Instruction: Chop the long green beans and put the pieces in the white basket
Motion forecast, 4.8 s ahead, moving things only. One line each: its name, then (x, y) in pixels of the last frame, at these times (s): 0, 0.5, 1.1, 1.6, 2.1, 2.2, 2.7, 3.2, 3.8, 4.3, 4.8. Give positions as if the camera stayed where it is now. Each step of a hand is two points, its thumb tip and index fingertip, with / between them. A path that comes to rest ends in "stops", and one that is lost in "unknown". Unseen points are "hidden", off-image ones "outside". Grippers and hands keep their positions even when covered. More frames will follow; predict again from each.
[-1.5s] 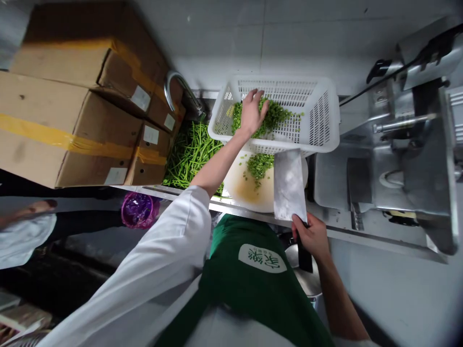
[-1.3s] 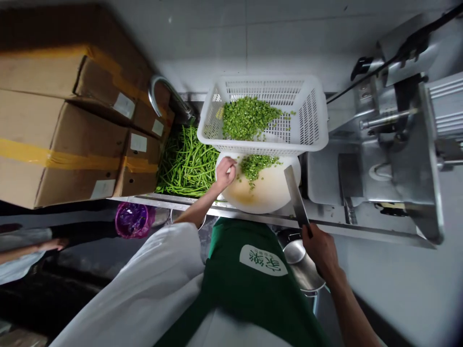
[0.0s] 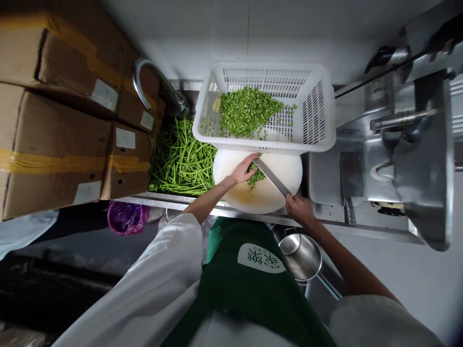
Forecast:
steel cleaver with black handle: (273, 180) (298, 197) (294, 185) (268, 191) (268, 201) (271, 202) (294, 200) (300, 204) (301, 195) (300, 191) (285, 188)
small heap of chopped green beans: (255, 173) (257, 176) (260, 176) (260, 172) (265, 173) (268, 168) hidden hidden hidden hidden hidden
few loose green bean bits: hidden hidden hidden hidden hidden hidden (251, 167) (262, 168) (275, 163) (276, 166) (284, 166)
left hand: (258, 168)/(260, 157) (263, 164)/(264, 154) (269, 177)/(272, 171) (269, 184)/(260, 167) (274, 189)/(271, 173) (279, 186)/(276, 167) (247, 117)/(248, 111) (267, 167)/(265, 154) (281, 165)/(276, 153) (272, 182)/(275, 172) (289, 170)/(284, 157)
right hand: (289, 201)/(289, 202) (301, 217)/(304, 225) (293, 201)/(296, 207) (263, 205)/(266, 209) (259, 214)/(263, 222) (259, 211)/(263, 219) (291, 225)/(295, 238) (295, 218)/(297, 227) (297, 210)/(298, 217) (295, 206)/(297, 212) (278, 201)/(284, 206)

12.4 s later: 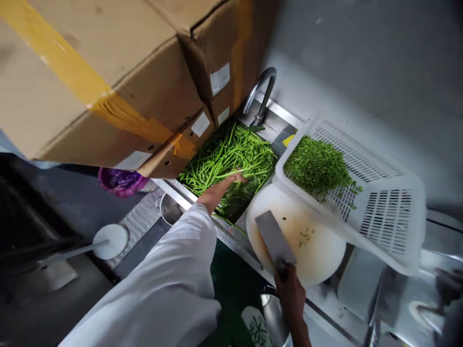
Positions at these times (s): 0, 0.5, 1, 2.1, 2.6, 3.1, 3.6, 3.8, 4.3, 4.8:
steel cleaver with black handle: (276, 242) (275, 242) (275, 242) (274, 245) (275, 241) (283, 247) (324, 281) (340, 288) (338, 287) (343, 292)
bunch of long green beans: (239, 173) (236, 172) (233, 170) hidden (241, 149) (239, 180) (237, 221) (290, 236) (296, 237) (306, 241)
right hand: (280, 273)/(285, 264) (279, 272)/(284, 262) (279, 272)/(285, 262) (279, 274)/(286, 264) (279, 272)/(285, 259) (293, 280)/(290, 264) (328, 317)/(320, 304) (338, 319)/(330, 309) (334, 319)/(326, 310) (338, 320)/(328, 312)

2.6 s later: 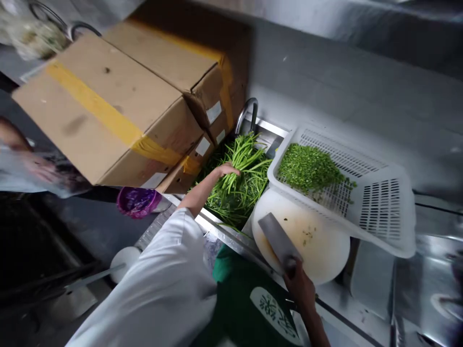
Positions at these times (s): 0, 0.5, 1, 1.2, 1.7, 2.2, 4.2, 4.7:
steel cleaver with black handle: (280, 243) (287, 247) (330, 276) (348, 283) (347, 283) (353, 288) (353, 283) (353, 283)
bunch of long green beans: (239, 162) (240, 189) (241, 225) (292, 235) (299, 236) (308, 239) stops
right hand: (287, 272)/(292, 259) (300, 277)/(297, 263) (339, 311)/(331, 301) (350, 314)/(343, 306) (347, 315)/(340, 308) (351, 316)/(342, 310) (350, 317)/(339, 313) unknown

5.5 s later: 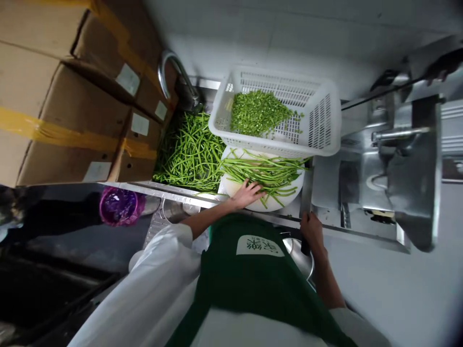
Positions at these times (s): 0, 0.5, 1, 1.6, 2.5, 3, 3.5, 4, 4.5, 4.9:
left hand: (256, 198)/(262, 198) (286, 176)/(282, 161) (266, 189)/(273, 168) (297, 176)/(305, 164) (297, 170)/(297, 170) (272, 171)/(270, 160) (275, 188)/(275, 170) (279, 191)/(282, 170) (282, 175)/(283, 176) (283, 173)/(282, 173)

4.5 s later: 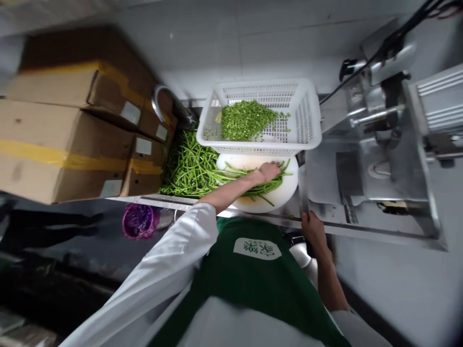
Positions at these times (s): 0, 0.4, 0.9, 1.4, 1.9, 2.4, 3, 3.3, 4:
left hand: (273, 173)/(276, 175) (274, 171)/(274, 171) (278, 173)/(277, 173) (266, 164)/(267, 167) (268, 166)/(269, 169) (282, 177)/(281, 179) (281, 169)/(281, 170) (279, 172)/(279, 170) (269, 171)/(270, 170)

